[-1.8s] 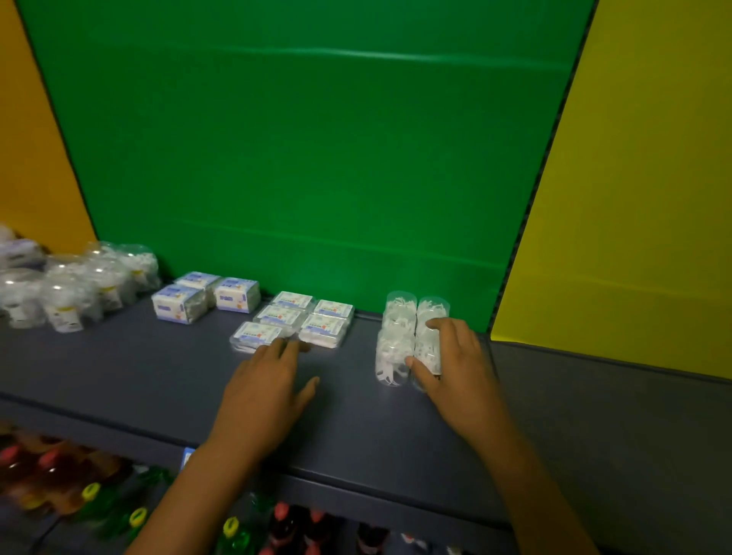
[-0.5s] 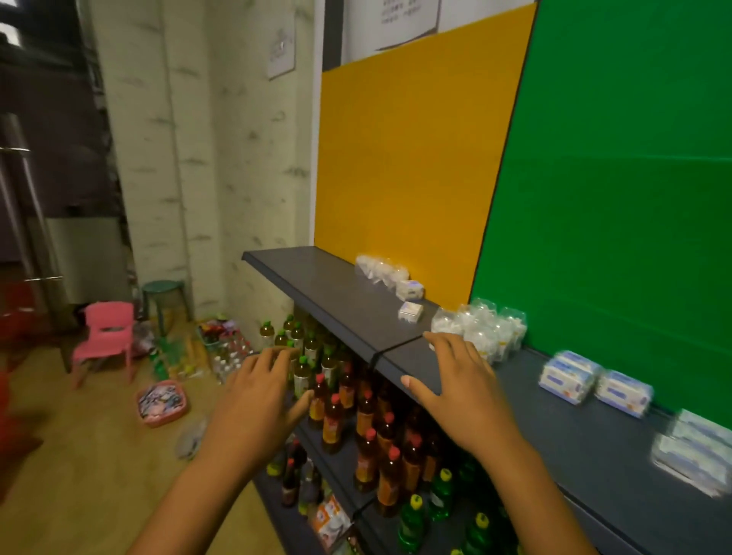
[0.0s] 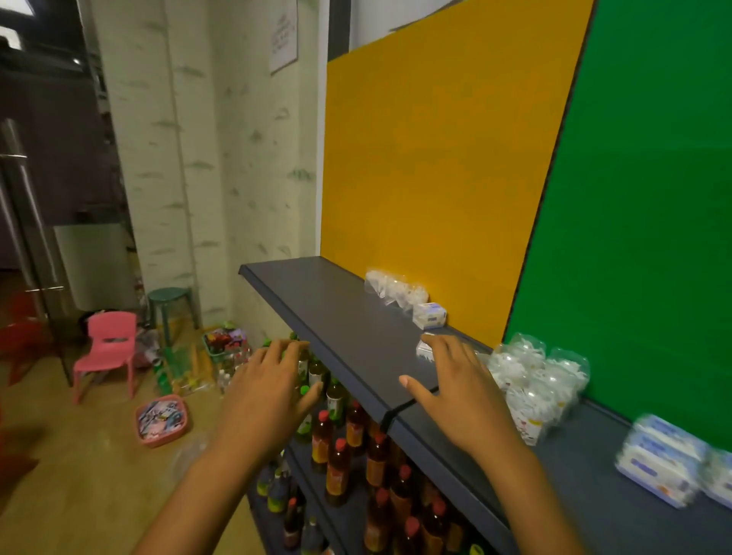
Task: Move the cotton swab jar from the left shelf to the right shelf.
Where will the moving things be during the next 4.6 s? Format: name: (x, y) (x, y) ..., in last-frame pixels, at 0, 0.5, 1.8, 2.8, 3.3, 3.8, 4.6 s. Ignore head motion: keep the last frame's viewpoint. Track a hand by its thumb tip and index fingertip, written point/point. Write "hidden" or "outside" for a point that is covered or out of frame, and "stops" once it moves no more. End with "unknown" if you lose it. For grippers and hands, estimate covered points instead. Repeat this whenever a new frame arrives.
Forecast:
cylindrical cotton swab jar with black label: (374, 281) (374, 281) (374, 281) (372, 272) (361, 258) (367, 264) (370, 271)
left hand: (326, 379)/(310, 340) (310, 323)/(302, 297) (346, 259)/(349, 248) (369, 271)/(368, 256) (357, 254)/(360, 244) (361, 263)/(366, 250) (354, 274)/(367, 255)
right hand: (402, 372)/(422, 330) (369, 321)/(390, 297) (376, 268)/(391, 255) (385, 271)/(396, 262) (376, 275)/(390, 270) (375, 284)/(394, 268) (382, 296)/(403, 271)

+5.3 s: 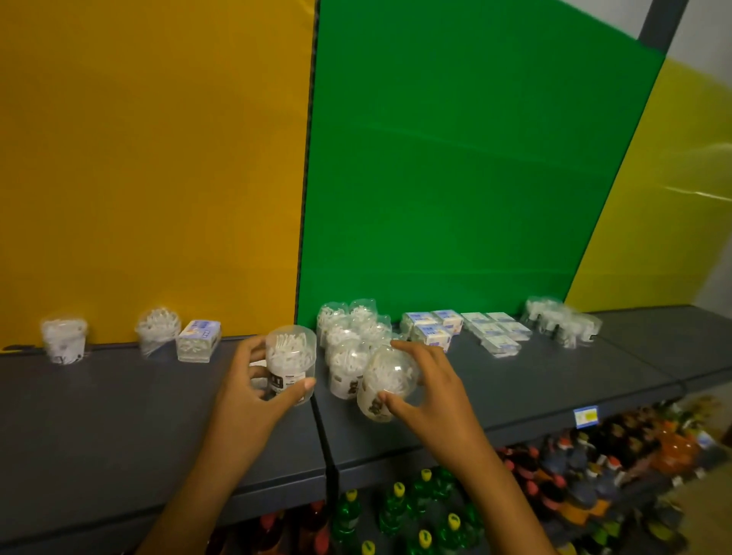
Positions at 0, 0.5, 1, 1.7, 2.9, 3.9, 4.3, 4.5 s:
cylindrical cotton swab jar with black label: (291, 362) (276, 359) (308, 366) (496, 376) (561, 317) (591, 345) stops
dome-lidded cotton swab jar: (387, 383) (355, 390) (360, 398) (359, 389) stops
left hand: (310, 381)/(282, 336) (293, 375)/(267, 334) (331, 380)/(298, 336) (520, 392)/(506, 344) (577, 323)/(560, 296) (611, 349)/(592, 330) (615, 351)/(591, 328) (609, 349)/(581, 327)
right hand: (382, 395)/(392, 343) (353, 396)/(355, 350) (368, 403)/(367, 351) (583, 405)/(583, 372) (624, 332)/(629, 319) (624, 328)/(614, 314) (632, 325)/(623, 311) (629, 324)/(618, 308)

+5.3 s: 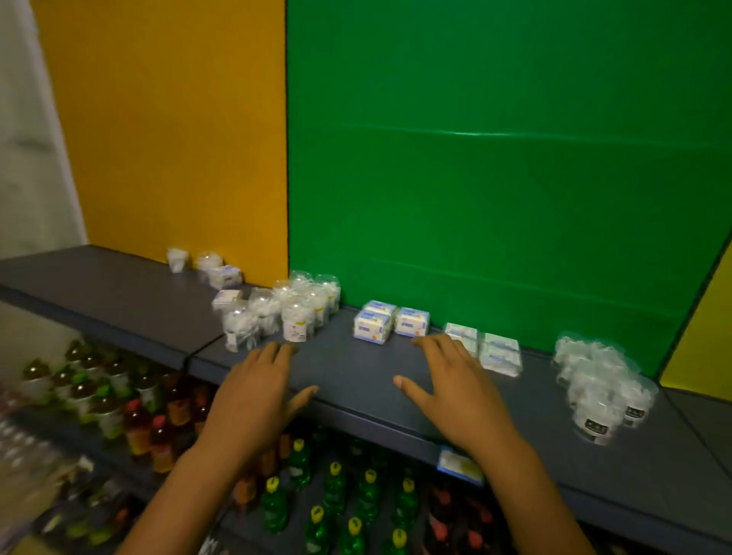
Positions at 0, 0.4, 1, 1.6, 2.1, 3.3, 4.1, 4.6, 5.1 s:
cylindrical cotton swab jar with black label: (177, 260) (177, 260) (177, 260) (177, 260) (177, 260) (173, 243) (164, 241) (157, 242) (143, 265)
dome-lidded cotton swab jar: (208, 264) (208, 264) (208, 264) (208, 264) (208, 264) (201, 255) (188, 256) (169, 241) (158, 264)
left hand: (320, 385)/(302, 345) (124, 408)/(100, 371) (62, 308)/(42, 280) (64, 268)/(52, 250) (120, 246)/(121, 235) (173, 252)/(171, 242) (164, 248)/(168, 238) (154, 256)/(159, 239) (134, 285)/(147, 262)
right hand: (396, 370)/(412, 334) (212, 357)/(235, 317) (131, 291)/(152, 266) (121, 267)/(140, 250) (158, 250)/(178, 238) (192, 246)/(210, 241) (180, 260)/(195, 241) (171, 247)/(186, 226) (168, 284)/(181, 246)

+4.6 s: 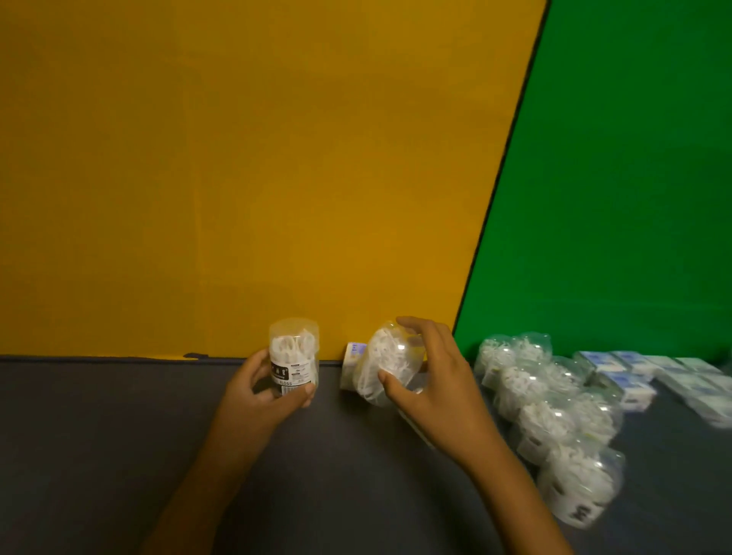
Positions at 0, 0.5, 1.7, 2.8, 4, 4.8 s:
cylindrical cotton swab jar with black label: (294, 358) (483, 461) (529, 412) (724, 426) outside outside
dome-lidded cotton swab jar: (389, 363) (643, 466) (657, 461) (644, 474) stops
left hand: (309, 391)/(292, 349) (526, 534)/(492, 456) (570, 457)/(541, 402) outside outside outside
right hand: (381, 371)/(399, 320) (671, 517)/(682, 424) (678, 485)/(664, 426) outside outside outside

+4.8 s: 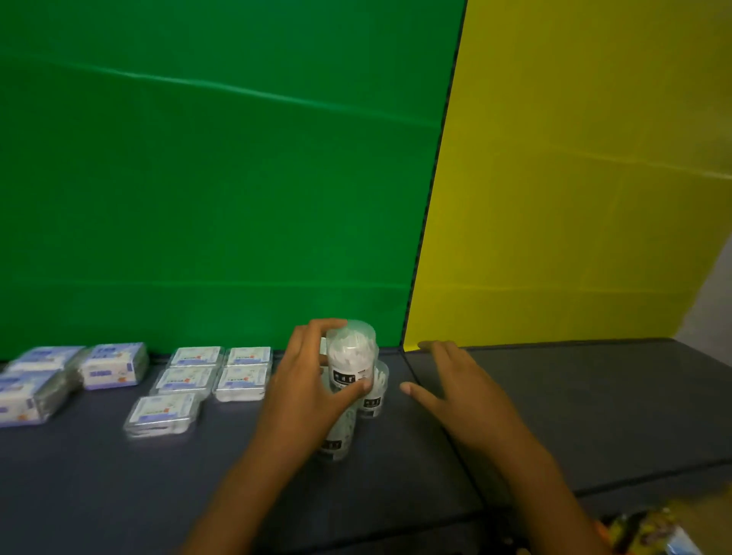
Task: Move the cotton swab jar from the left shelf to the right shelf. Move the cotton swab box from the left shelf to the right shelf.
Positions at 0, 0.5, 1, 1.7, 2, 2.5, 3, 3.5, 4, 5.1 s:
cylindrical cotton swab jar with black label: (351, 357) (382, 399) (379, 408) (379, 416) stops
left hand: (373, 384)/(346, 328) (404, 420)/(376, 378) (405, 436)/(369, 392) (61, 490)/(15, 420) outside unknown
right hand: (400, 378)/(420, 337) (414, 398)/(420, 353) (413, 404)/(417, 360) (207, 434)/(232, 364) outside outside outside outside outside outside

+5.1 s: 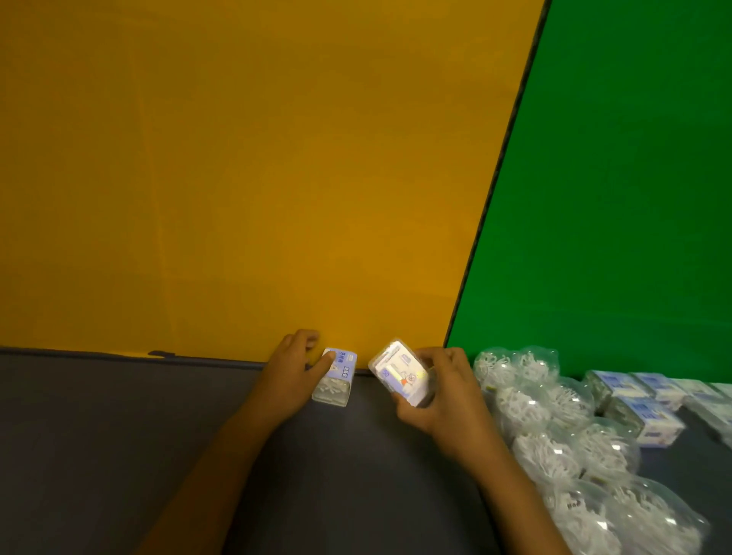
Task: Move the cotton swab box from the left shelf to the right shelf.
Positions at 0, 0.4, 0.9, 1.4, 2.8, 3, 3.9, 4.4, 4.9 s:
blue-labelled cotton swab box: (335, 377) (337, 379) (335, 382) (324, 360) outside outside (708, 404) (701, 416) (701, 426)
flat clear cotton swab box: (401, 372) (398, 352) (396, 356) (405, 357) outside outside outside outside outside
left hand: (332, 352)/(318, 331) (337, 367)/(330, 347) (337, 374)/(327, 349) (323, 358)/(303, 351) outside outside outside/(699, 384) outside/(693, 395) (716, 403)/(697, 396)
right hand: (394, 401)/(404, 359) (389, 372)/(405, 341) (388, 374)/(405, 341) (401, 376)/(413, 339) outside outside outside outside outside

